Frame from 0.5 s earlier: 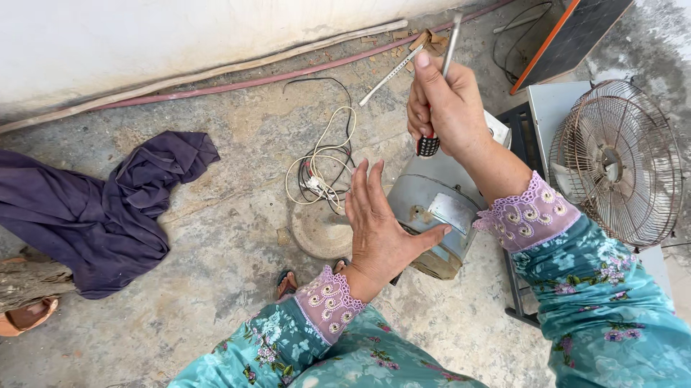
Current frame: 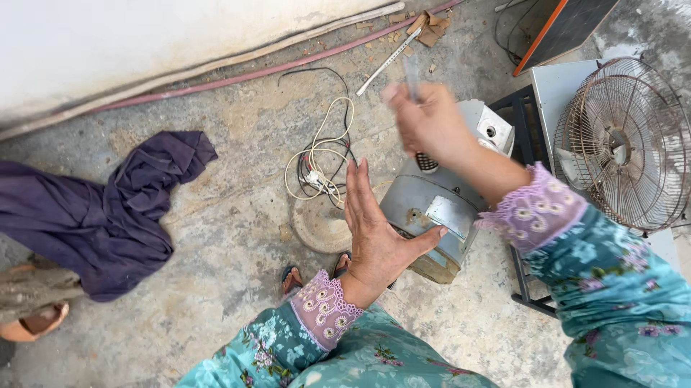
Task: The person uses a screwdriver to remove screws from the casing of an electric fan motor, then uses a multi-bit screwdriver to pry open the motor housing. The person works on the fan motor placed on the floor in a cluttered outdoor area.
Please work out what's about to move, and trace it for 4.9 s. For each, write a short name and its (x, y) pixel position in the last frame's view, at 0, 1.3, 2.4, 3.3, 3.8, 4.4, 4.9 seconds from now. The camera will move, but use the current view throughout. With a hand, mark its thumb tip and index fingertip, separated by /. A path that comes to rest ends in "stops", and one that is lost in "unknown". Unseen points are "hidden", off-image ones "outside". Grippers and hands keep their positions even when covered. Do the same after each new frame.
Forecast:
red and black handled screwdriver: (419, 116) (523, 229) (525, 220) (546, 223) (534, 208) (551, 178) (495, 169)
left hand: (441, 232)/(358, 162) (435, 240)/(401, 140) (437, 237)/(393, 141) (443, 230)/(390, 136) (444, 231)/(391, 140) (444, 233)/(400, 145) (470, 228)/(409, 148)
right hand: (391, 73)/(402, 111) (579, 214)/(544, 228) (568, 202)/(532, 216) (589, 204)/(551, 219) (558, 189)/(532, 201) (540, 190)/(550, 168) (470, 186)/(490, 145)

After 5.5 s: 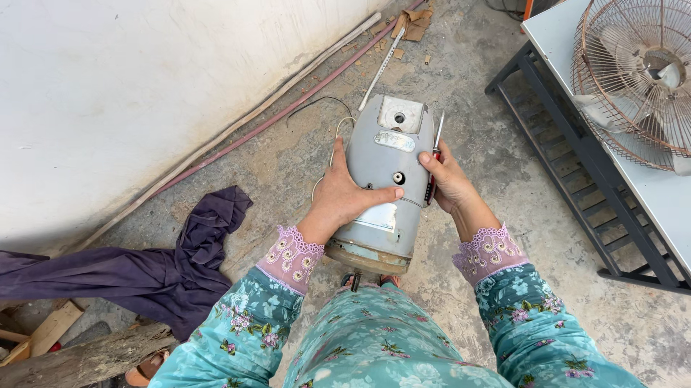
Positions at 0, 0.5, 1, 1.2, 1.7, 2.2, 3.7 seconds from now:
red and black handled screwdriver: (435, 160) (429, 159) (387, 152) (386, 148) (387, 144) (389, 144) (529, 180)
gray fan motor on pedestal stand: (383, 185) (370, 185) (325, 169) (319, 161) (314, 157) (319, 153) (256, 139)
left hand: (396, 196)/(333, 139) (384, 195)/(322, 132) (325, 143)/(318, 129) (324, 137)/(317, 121) (318, 137)/(315, 117) (323, 134)/(294, 107) (510, 193)/(512, 139)
right hand: (423, 156)/(428, 134) (411, 151)/(420, 140) (355, 153)/(386, 133) (353, 146)/(385, 128) (350, 148)/(389, 126) (367, 138)/(392, 130) (513, 194)/(535, 169)

